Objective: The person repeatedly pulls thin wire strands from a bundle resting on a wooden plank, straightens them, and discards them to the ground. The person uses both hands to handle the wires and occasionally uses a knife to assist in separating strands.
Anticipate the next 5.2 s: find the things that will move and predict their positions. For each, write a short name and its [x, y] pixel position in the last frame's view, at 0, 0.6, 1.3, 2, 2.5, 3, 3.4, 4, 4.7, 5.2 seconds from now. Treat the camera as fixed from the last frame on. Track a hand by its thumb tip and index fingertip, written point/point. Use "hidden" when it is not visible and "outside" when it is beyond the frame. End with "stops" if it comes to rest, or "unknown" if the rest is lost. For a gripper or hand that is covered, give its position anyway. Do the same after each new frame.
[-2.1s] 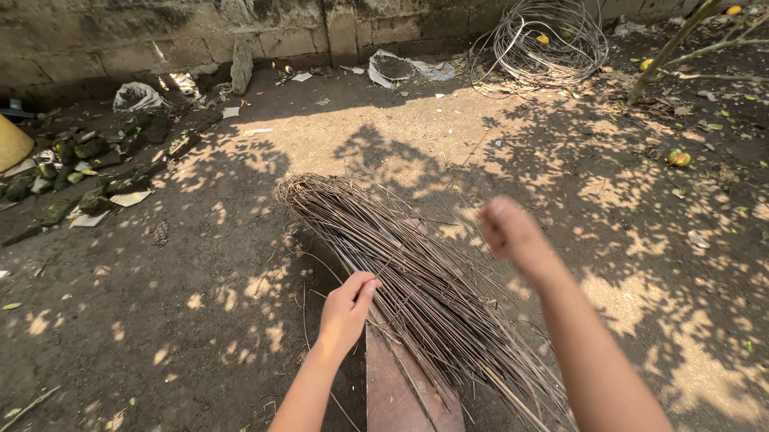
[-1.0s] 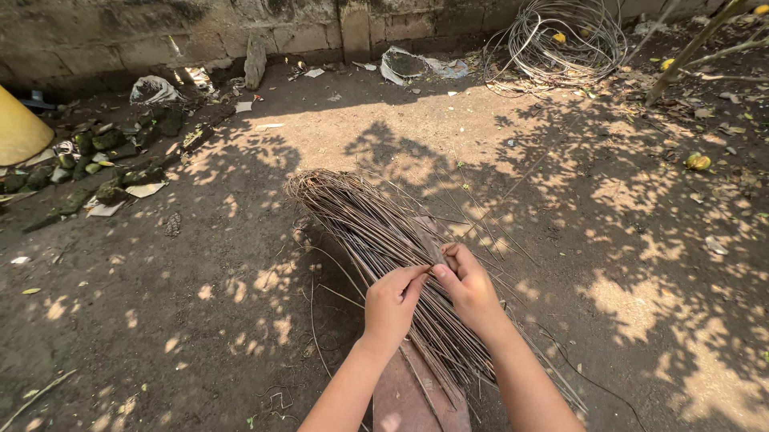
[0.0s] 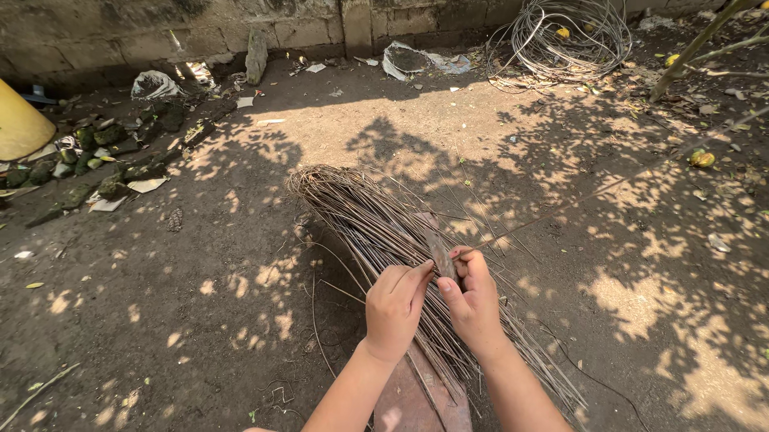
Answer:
knife: [443, 260] [545, 221] [466, 246] [559, 200] [476, 218] [551, 212] [450, 223] [481, 217] [573, 257] [421, 285]
thin brown strand: [577, 199] [584, 187] [516, 213] [433, 224] [453, 231] [403, 232] [428, 234] [447, 237] [347, 228] [249, 212]
left hand: [429, 276]/[430, 262] [412, 281]/[413, 270] [413, 281]/[421, 283] [270, 281]/[276, 289] [433, 231]/[439, 235] [377, 234]/[383, 235] [413, 242]/[419, 240] [416, 254]/[421, 255] [327, 226]/[338, 224] [302, 229]/[300, 235]
right hand: [438, 278]/[448, 258] [549, 229]/[520, 227] [465, 257]/[456, 246] [565, 180]/[549, 188] [477, 211]/[464, 215] [564, 200]/[537, 194] [453, 221]/[443, 219] [482, 225]/[468, 226] [584, 230]/[549, 244] [424, 251]/[380, 265]

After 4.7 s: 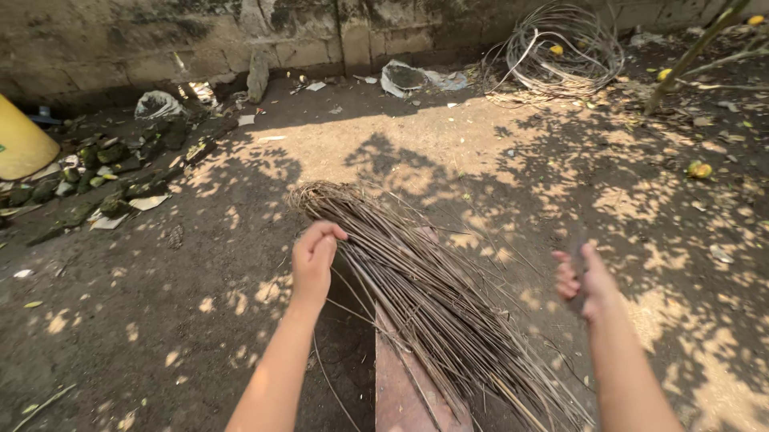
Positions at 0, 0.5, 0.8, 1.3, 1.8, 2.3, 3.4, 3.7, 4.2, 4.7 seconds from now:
knife: [578, 266] [428, 295] [405, 298] [491, 234] [416, 242] [441, 241] [433, 241] [445, 242] [447, 238] [427, 259]
thin brown strand: [353, 239] [261, 224] [163, 254] [144, 337] [278, 310] [410, 283] [417, 266] [420, 269] [420, 274] [427, 273]
left hand: [334, 237]/[344, 235] [312, 240]/[310, 246] [223, 269]/[226, 286] [169, 344]/[170, 342] [362, 287]/[359, 264] [408, 292]/[416, 300] [408, 272]/[415, 285] [410, 276]/[416, 289] [412, 280]/[404, 296] [422, 278]/[430, 290]
right hand: [588, 239]/[553, 253] [431, 261]/[387, 275] [420, 258]/[366, 270] [497, 215]/[473, 228] [422, 254]/[409, 266] [446, 245]/[438, 248] [435, 250]/[424, 241] [444, 251]/[435, 246] [441, 254]/[439, 248] [436, 270]/[436, 261]

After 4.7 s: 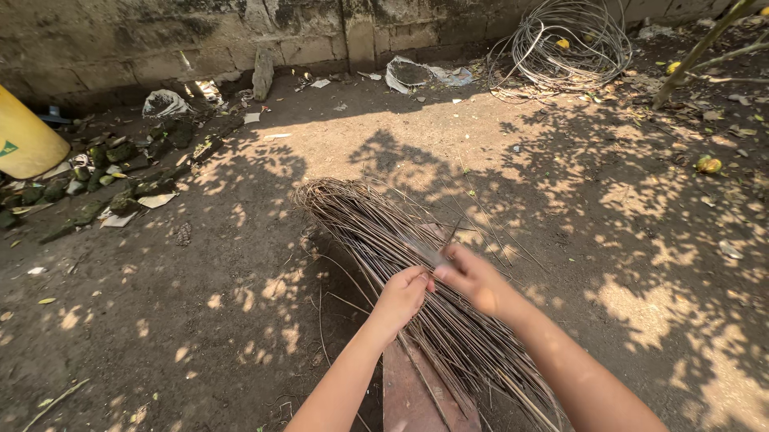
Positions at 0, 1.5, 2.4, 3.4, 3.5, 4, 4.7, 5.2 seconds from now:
knife: [433, 258] [449, 252] [434, 264] [443, 254] [430, 265] [451, 253] [422, 278] [455, 245]
thin brown strand: [433, 271] [428, 279] [423, 283] [428, 277] [425, 276] [425, 271] [401, 275] [414, 251]
left hand: [428, 276]/[436, 289] [421, 288]/[426, 302] [415, 288]/[420, 303] [422, 283]/[425, 275] [421, 282]/[424, 272] [419, 280]/[425, 273] [412, 273]/[415, 273] [410, 256]/[412, 249]
right hand: [441, 268]/[442, 259] [437, 260]/[441, 253] [443, 271]/[435, 264] [440, 264]/[442, 250] [434, 276]/[438, 261] [452, 260]/[450, 256] [434, 278]/[442, 269] [452, 247]/[456, 255]

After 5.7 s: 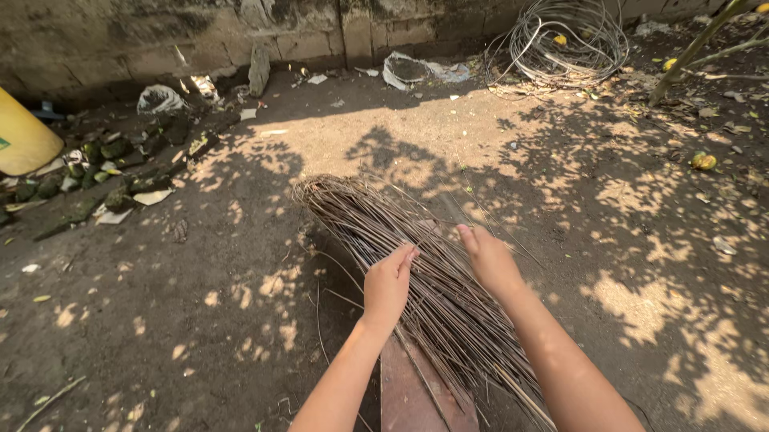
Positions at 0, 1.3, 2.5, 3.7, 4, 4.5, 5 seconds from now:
knife: [461, 224] [460, 238] [537, 269] [469, 319] [483, 304] [472, 313] [567, 266]
thin brown strand: [417, 246] [419, 265] hidden hidden hidden hidden hidden
left hand: [412, 254]/[414, 247] [410, 271]/[414, 275] [397, 321]/[399, 316] [419, 351]/[419, 349] [411, 358]/[413, 360] [423, 358]/[424, 361] [440, 307]/[440, 311]
right hand: [455, 236]/[461, 255] [456, 239]/[459, 251] [525, 277]/[527, 280] [471, 333]/[478, 326] [487, 311]/[491, 311] [480, 331]/[485, 325] [598, 271]/[597, 283]

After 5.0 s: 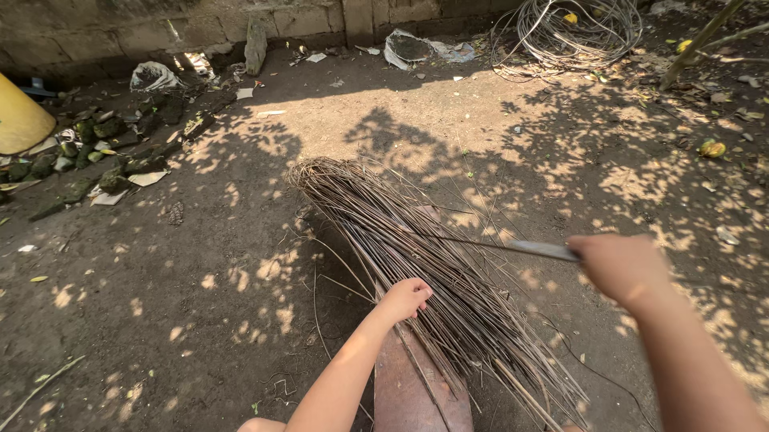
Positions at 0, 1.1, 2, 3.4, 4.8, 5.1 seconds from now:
knife: [555, 252] [445, 250] [435, 264] [422, 247] [452, 209] [511, 213]
long dark brown strand: [577, 254] [452, 295] [501, 157] [490, 143] [494, 159] [498, 189]
left hand: [429, 291]/[429, 295] [427, 280]/[433, 294] [426, 272]/[436, 274] [425, 254]/[433, 257] [419, 265]/[423, 262] [395, 275]/[401, 268]
right hand: [586, 257]/[584, 269] [451, 264]/[431, 263] [437, 275]/[428, 264] [422, 262]/[427, 248] [448, 226]/[445, 224] [504, 186]/[499, 191]

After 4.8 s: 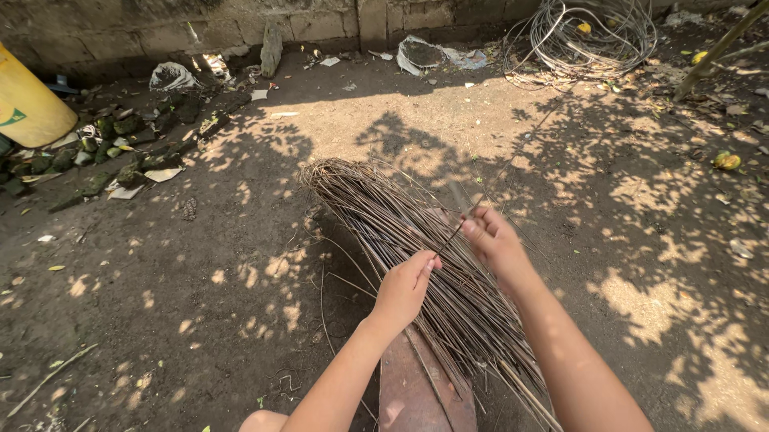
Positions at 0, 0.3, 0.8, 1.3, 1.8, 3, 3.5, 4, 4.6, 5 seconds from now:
knife: [466, 210] [526, 216] [637, 191] [586, 86] hidden [467, 238] [470, 236] [567, 218] [571, 245] [437, 250]
long dark brown strand: [511, 162] [514, 192] [507, 199] [459, 146] hidden [503, 202] [507, 206] [501, 235] [507, 210] [511, 192]
left hand: [431, 265]/[435, 262] [407, 273]/[413, 268] [271, 280]/[278, 270] [226, 277]/[232, 276] [245, 295]/[252, 289] [425, 282]/[428, 291] [407, 285]/[411, 293] [345, 304]/[348, 317] [279, 280]/[279, 280] [426, 266]/[430, 258]
right hand: [461, 227]/[458, 225] [520, 189]/[515, 195] [638, 155]/[633, 171] [582, 95]/[567, 108] [539, 11]/[540, 3] [466, 254]/[457, 245] [461, 250]/[468, 235] [563, 205]/[560, 205] [555, 229]/[551, 215] [439, 271]/[435, 249]

